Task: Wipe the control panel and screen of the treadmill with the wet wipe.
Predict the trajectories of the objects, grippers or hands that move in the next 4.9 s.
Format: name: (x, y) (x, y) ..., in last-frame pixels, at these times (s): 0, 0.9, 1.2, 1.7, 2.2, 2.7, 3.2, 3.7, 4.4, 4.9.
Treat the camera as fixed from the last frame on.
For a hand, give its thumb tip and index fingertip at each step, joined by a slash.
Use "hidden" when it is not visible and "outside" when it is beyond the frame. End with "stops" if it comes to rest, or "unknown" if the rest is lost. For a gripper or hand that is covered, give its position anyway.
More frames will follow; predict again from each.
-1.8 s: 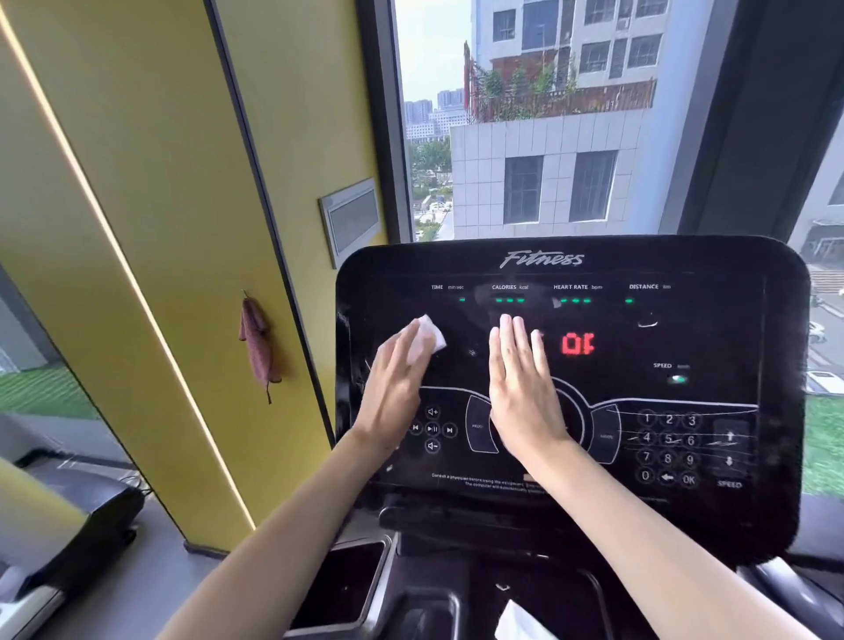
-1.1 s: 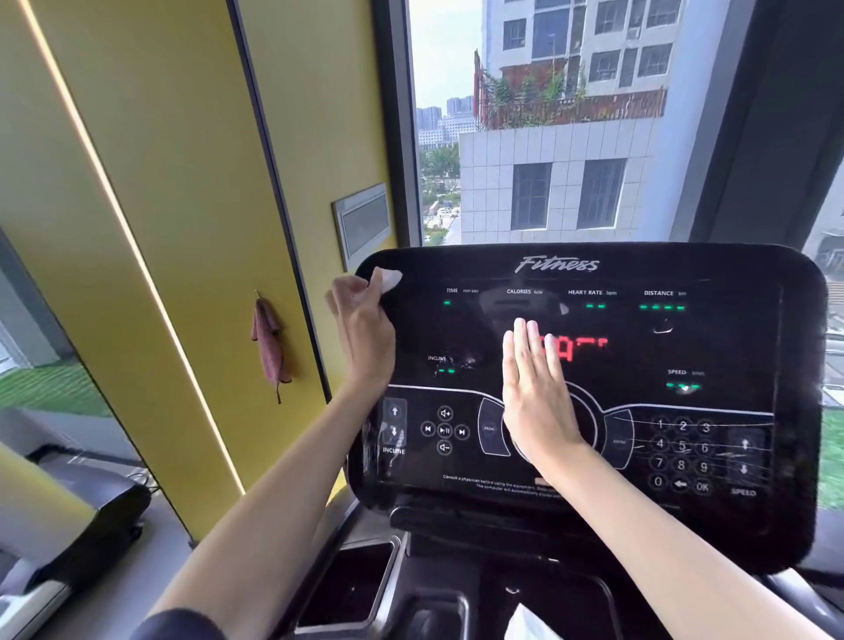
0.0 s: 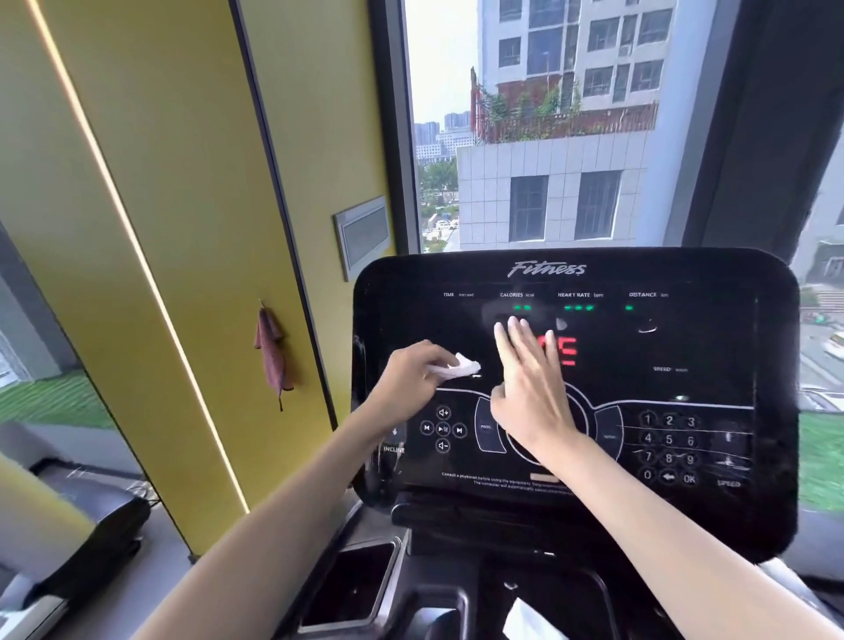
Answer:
white wet wipe: (458, 367) (346, 271) (430, 279) (369, 309) (412, 311) (473, 346) (441, 331) (498, 311) (583, 330) (568, 321)
left hand: (440, 373)/(455, 365) (347, 266)/(347, 273) (425, 277)/(425, 280) (366, 308)/(365, 314) (411, 306)/(414, 324) (470, 353)/(470, 358) (435, 336)/(435, 338) (492, 323)/(492, 321) (583, 332)/(580, 334) (558, 336)/(561, 330)
right hand: (509, 393)/(505, 328) (500, 388)/(494, 337) (509, 390)/(495, 334) (513, 374)/(496, 318) (556, 418)/(540, 356) (561, 423)/(548, 367) (604, 416)/(589, 362) (608, 414)/(590, 361) (617, 415)/(601, 369) (642, 420)/(629, 369)

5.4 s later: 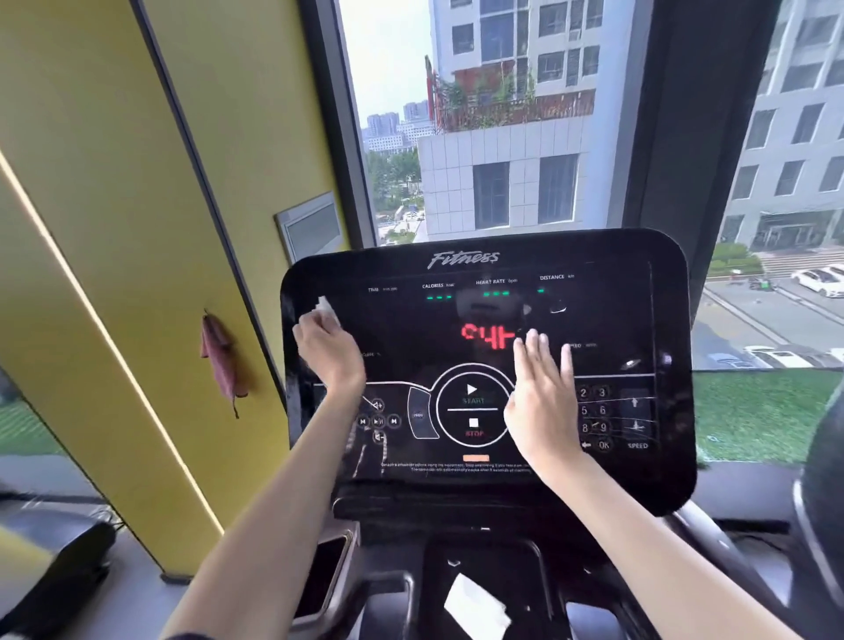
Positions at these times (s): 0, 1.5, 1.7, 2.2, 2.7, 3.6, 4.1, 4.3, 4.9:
white wet wipe: (327, 314) (544, 276) (602, 303) (640, 303) (634, 321) (560, 306) (623, 288) (630, 341) (450, 361)
left hand: (318, 318)/(323, 318) (538, 286)/(538, 284) (585, 313)/(596, 303) (652, 300)/(631, 298) (636, 323)/(620, 316) (520, 313)/(551, 301) (590, 282)/(622, 284) (623, 328)/(630, 346) (426, 351)/(449, 367)
right hand: (527, 406)/(526, 349) (626, 393)/(612, 339) (638, 395)/(625, 343) (638, 419)/(627, 385) (648, 434)/(637, 396) (601, 431)/(601, 364) (615, 427)/(621, 363) (607, 435)/(613, 373) (490, 446)/(482, 390)

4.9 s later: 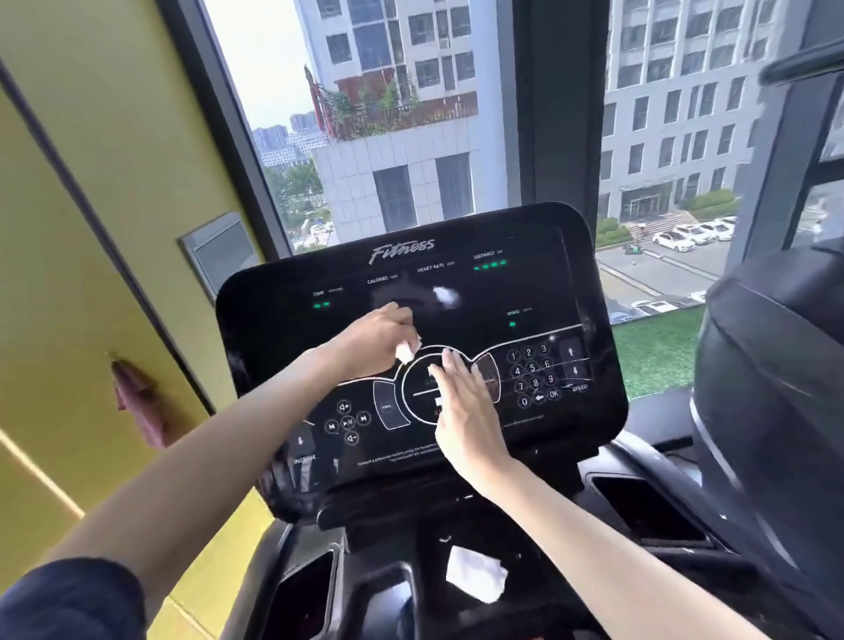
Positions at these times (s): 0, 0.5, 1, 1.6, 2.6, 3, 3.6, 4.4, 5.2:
white wet wipe: (406, 350) (311, 416) (346, 423) (341, 427) (340, 449) (285, 421) (386, 449) (319, 446) (298, 360)
left hand: (381, 345)/(406, 355) (300, 411)/(322, 410) (334, 412)/(335, 400) (333, 431)/(337, 420) (339, 443)/(340, 440) (273, 424)/(271, 409) (356, 468)/(376, 452) (304, 461)/(320, 449) (294, 383)/(303, 372)
right hand: (458, 419)/(441, 370) (406, 424)/(381, 415) (357, 420)/(356, 417) (364, 409)/(358, 417) (344, 433)/(344, 425) (373, 438)/(360, 418) (429, 461)/(403, 422) (452, 498)/(423, 458) (470, 467)/(469, 410)

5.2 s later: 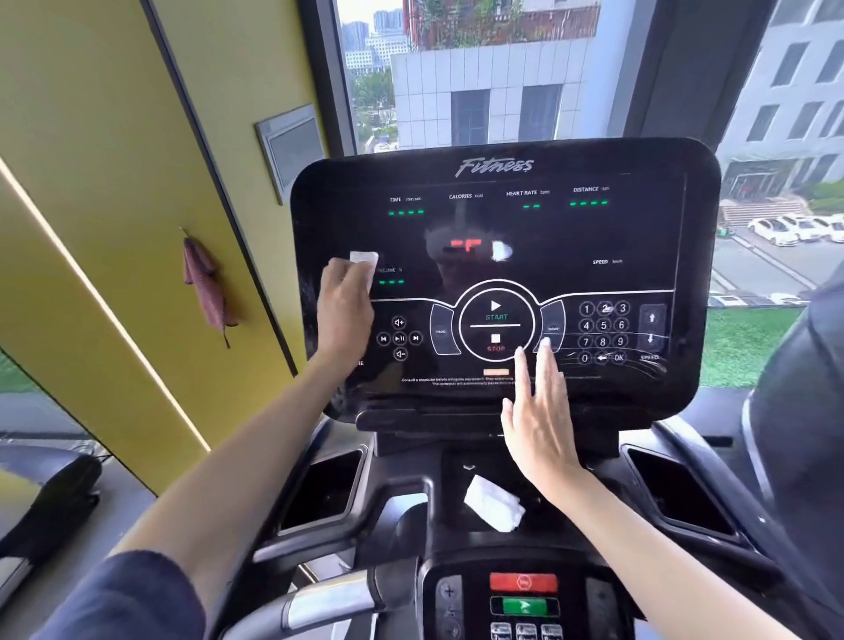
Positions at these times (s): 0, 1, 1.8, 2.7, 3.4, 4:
white wet wipe: (364, 265) (453, 282) (465, 243) (528, 261) (561, 384) (589, 292)
left hand: (357, 288)/(367, 279) (416, 323)/(460, 288) (425, 278)/(469, 249) (479, 298)/(527, 268) (521, 376)/(553, 383) (541, 300)/(583, 296)
right hand: (512, 408)/(525, 353) (518, 406)/(539, 350) (544, 413)/(563, 353) (523, 402)/(602, 358) (565, 404)/(643, 356) (568, 394)/(663, 361)

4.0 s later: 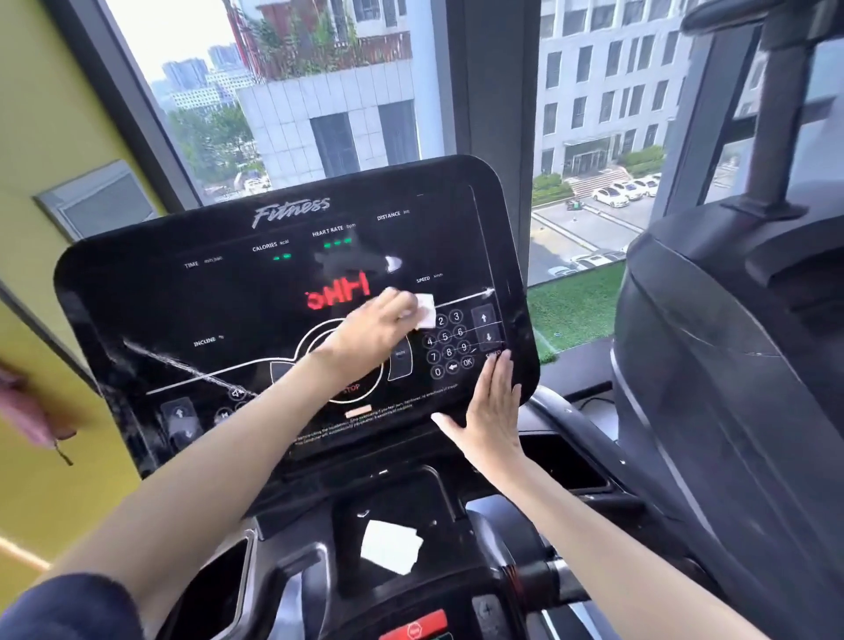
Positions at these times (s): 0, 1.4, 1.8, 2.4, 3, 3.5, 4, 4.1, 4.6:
white wet wipe: (422, 310) (474, 253) (514, 324) (432, 409) (298, 452) (233, 468) (214, 557) (205, 574) (215, 567)
left hand: (381, 329)/(418, 315) (429, 296)/(471, 267) (477, 329)/(503, 331) (388, 412)/(429, 414) (240, 461)/(291, 458) (169, 497)/(229, 475) (199, 587)/(207, 565) (182, 601)/(194, 581) (182, 603)/(199, 572)
right hand: (431, 411)/(501, 356) (525, 392)/(535, 337) (537, 404)/(544, 349) (473, 425)/(463, 373) (358, 458)/(336, 424) (315, 484)/(290, 456) (288, 508)/(263, 483) stops

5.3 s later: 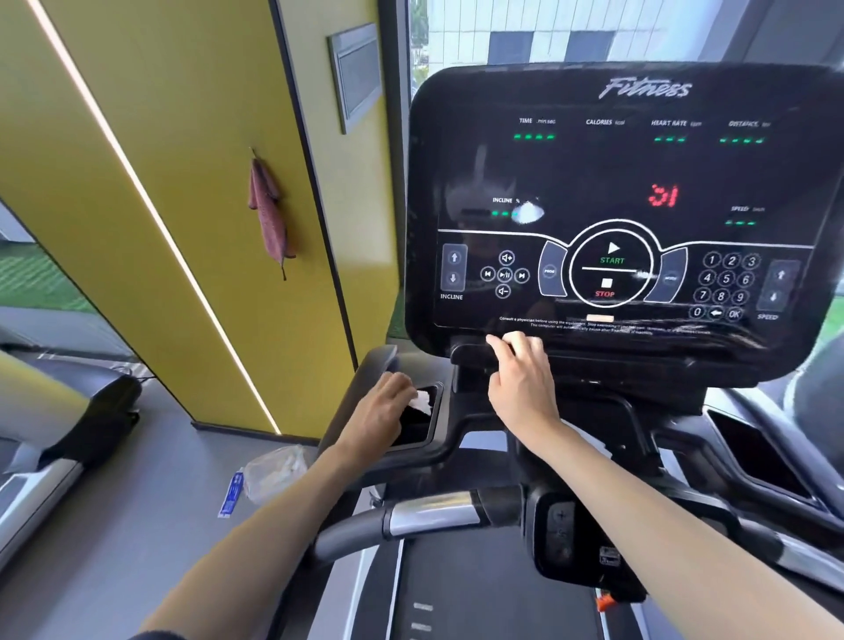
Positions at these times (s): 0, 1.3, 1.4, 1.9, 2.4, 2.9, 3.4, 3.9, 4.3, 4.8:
white wet wipe: (419, 402) (704, 416) (696, 419) (658, 413) (706, 420) (706, 424) (734, 428) (779, 485) (779, 490) (793, 498)
left hand: (382, 410)/(408, 399) (713, 420)/(692, 428) (668, 425)/(678, 424) (617, 429)/(661, 413) (714, 449)/(711, 415) (710, 450)/(706, 418) (757, 451)/(724, 425) (795, 499)/(788, 493) (777, 504)/(793, 497) (776, 501)/(807, 507)
right hand: (509, 378)/(496, 342) (788, 473)/(776, 467) (792, 474)/(762, 461) (736, 471)/(718, 442) (742, 482)/(721, 444) (756, 485)/(726, 454) (826, 504)/(785, 469) outside outside outside

